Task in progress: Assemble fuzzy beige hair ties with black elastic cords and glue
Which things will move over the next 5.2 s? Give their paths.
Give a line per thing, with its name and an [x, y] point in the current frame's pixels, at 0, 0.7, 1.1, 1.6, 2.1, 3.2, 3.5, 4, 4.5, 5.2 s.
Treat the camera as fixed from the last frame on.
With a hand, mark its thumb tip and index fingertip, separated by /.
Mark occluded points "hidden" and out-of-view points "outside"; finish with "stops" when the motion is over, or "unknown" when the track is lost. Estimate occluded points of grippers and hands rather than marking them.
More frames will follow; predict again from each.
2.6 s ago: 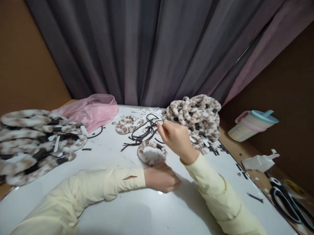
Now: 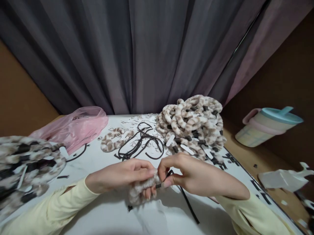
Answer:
fuzzy beige spotted hair tie: [144, 189] [142, 185] [141, 184] [145, 180] [154, 173] [146, 177] [146, 179] [144, 172] [145, 169] [143, 163]
black elastic cord: [183, 191] [179, 184] [180, 185] [178, 183] [177, 183] [171, 182] [170, 179] [154, 158] [148, 155] [151, 156]
left hand: [160, 170]/[158, 183] [155, 163]/[151, 169] [157, 162]/[150, 172] [158, 169]/[153, 176] [153, 172]/[156, 173] [151, 151]/[151, 155] [152, 155]/[151, 157] [145, 149]/[140, 152] [143, 149]/[142, 151] [144, 149]/[144, 148]
right hand: [170, 181]/[165, 186] [163, 165]/[158, 175] [163, 169]/[159, 174] [165, 170]/[161, 172] [165, 163]/[162, 171] [156, 159]/[151, 154] [155, 156]/[152, 154] [147, 166]/[149, 162] [157, 162]/[149, 155] [145, 157]/[144, 149]

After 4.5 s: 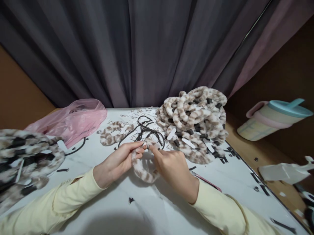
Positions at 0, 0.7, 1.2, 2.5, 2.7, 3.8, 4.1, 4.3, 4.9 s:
fuzzy beige spotted hair tie: [146, 163] [144, 157] [144, 157] [157, 157] [159, 161] [158, 164] [154, 160] [152, 158] [143, 154]
black elastic cord: [149, 149] [153, 150] [148, 149] [156, 155] [157, 156] [154, 159] [153, 157] [151, 155] [148, 150]
left hand: [144, 143]/[143, 144] [145, 142]/[145, 142] [144, 143]/[140, 145] [149, 162]/[156, 162] [146, 166]/[163, 163] [143, 173]/[163, 171] [149, 168]/[153, 162] [144, 158]/[149, 159] [143, 135]/[137, 142]
right hand: [159, 156]/[150, 149] [147, 151]/[145, 143] [144, 156]/[146, 156] [176, 151]/[163, 157] [170, 152]/[161, 158] [162, 161]/[162, 169] [163, 157]/[158, 162] [163, 155]/[156, 160] [152, 159]/[143, 144]

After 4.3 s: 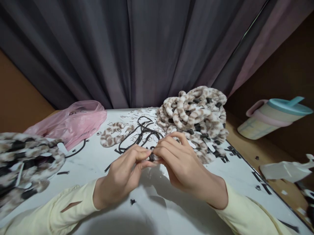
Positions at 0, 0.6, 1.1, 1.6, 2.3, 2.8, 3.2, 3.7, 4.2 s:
fuzzy beige spotted hair tie: [153, 159] [144, 155] [148, 149] [147, 149] [144, 168] [150, 171] [149, 165] [147, 170] [153, 167]
black elastic cord: [152, 157] [149, 151] [147, 149] [148, 151] [152, 153] [156, 159] [149, 151] [151, 167] [153, 161]
left hand: [145, 159]/[150, 160] [143, 136]/[138, 143] [143, 146]/[147, 149] [140, 142]/[146, 142] [147, 149]/[150, 155] [152, 158]/[157, 163] [147, 167]/[158, 165] [157, 186]/[148, 202] unknown
right hand: [164, 156]/[157, 161] [153, 160]/[144, 145] [144, 155]/[149, 173] [148, 161]/[159, 175] [158, 150]/[162, 160] [151, 149]/[159, 158] [157, 149]/[156, 148] [157, 177]/[154, 174] [164, 164]/[157, 171]

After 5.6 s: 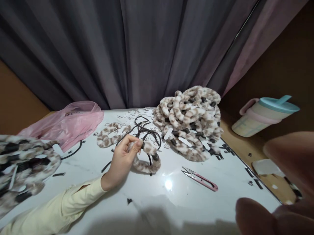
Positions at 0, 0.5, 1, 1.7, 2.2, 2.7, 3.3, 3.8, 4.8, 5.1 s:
fuzzy beige spotted hair tie: [146, 159] [145, 159] [144, 159] [138, 155] [137, 149] [139, 157] [139, 176] [143, 167] [143, 153] [147, 154]
black elastic cord: [149, 157] [148, 157] [147, 156] [139, 149] [140, 153] [143, 149] [145, 154] [146, 149] [144, 144] [147, 151]
left hand: [141, 140]/[139, 145] [141, 141]/[138, 146] [140, 136]/[136, 144] [139, 133]/[135, 144] [137, 140]/[139, 146] [140, 140]/[142, 141] [146, 146]/[144, 152] [148, 144]/[144, 147] [143, 138]/[143, 143] [145, 144]/[144, 148]

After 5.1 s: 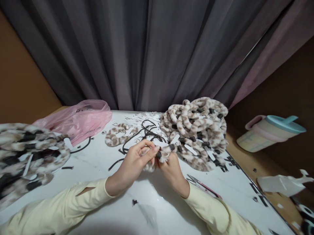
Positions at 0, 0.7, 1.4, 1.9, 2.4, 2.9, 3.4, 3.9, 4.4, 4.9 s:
fuzzy beige spotted hair tie: [158, 157] [160, 154] [154, 150] [152, 158] [150, 173] [154, 167] [150, 159] [156, 157] [158, 159] [160, 155]
black elastic cord: [158, 155] [157, 151] [153, 152] [155, 151] [158, 157] [155, 151] [152, 147] [158, 149] [160, 156] [158, 153]
left hand: [159, 147]/[156, 151] [152, 150]/[160, 151] [152, 145]/[154, 149] [154, 145]/[155, 151] [160, 151]/[154, 156] [157, 144]/[152, 149] [152, 139]/[146, 143] [159, 144]/[156, 147] [160, 149]/[157, 152] [154, 147]/[156, 150]
right hand: [157, 154]/[159, 163] [153, 157]/[156, 175] [155, 158]/[157, 167] [170, 151]/[162, 148] [170, 152]/[163, 154] [168, 147]/[161, 133] [151, 157]/[150, 155] [155, 151]/[149, 150] [154, 153]/[152, 162] [154, 156]/[154, 173]

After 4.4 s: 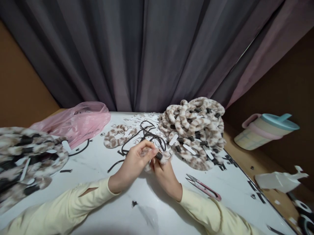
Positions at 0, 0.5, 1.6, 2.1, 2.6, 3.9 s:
fuzzy beige spotted hair tie: [157, 160] [158, 155] [157, 166] [157, 164] [156, 165] [154, 175]
black elastic cord: [159, 156] [156, 153] [157, 159] [158, 150] [158, 159] [156, 166]
left hand: [158, 149]/[155, 152] [152, 148]/[155, 151] [157, 144]/[149, 153] [155, 149]/[151, 155] [153, 151]/[151, 160] [158, 153]/[147, 154]
right hand: [153, 154]/[151, 163] [152, 157]/[153, 174] [158, 153]/[155, 151] [162, 153]/[156, 151] [163, 154]/[155, 154] [163, 156]/[148, 152]

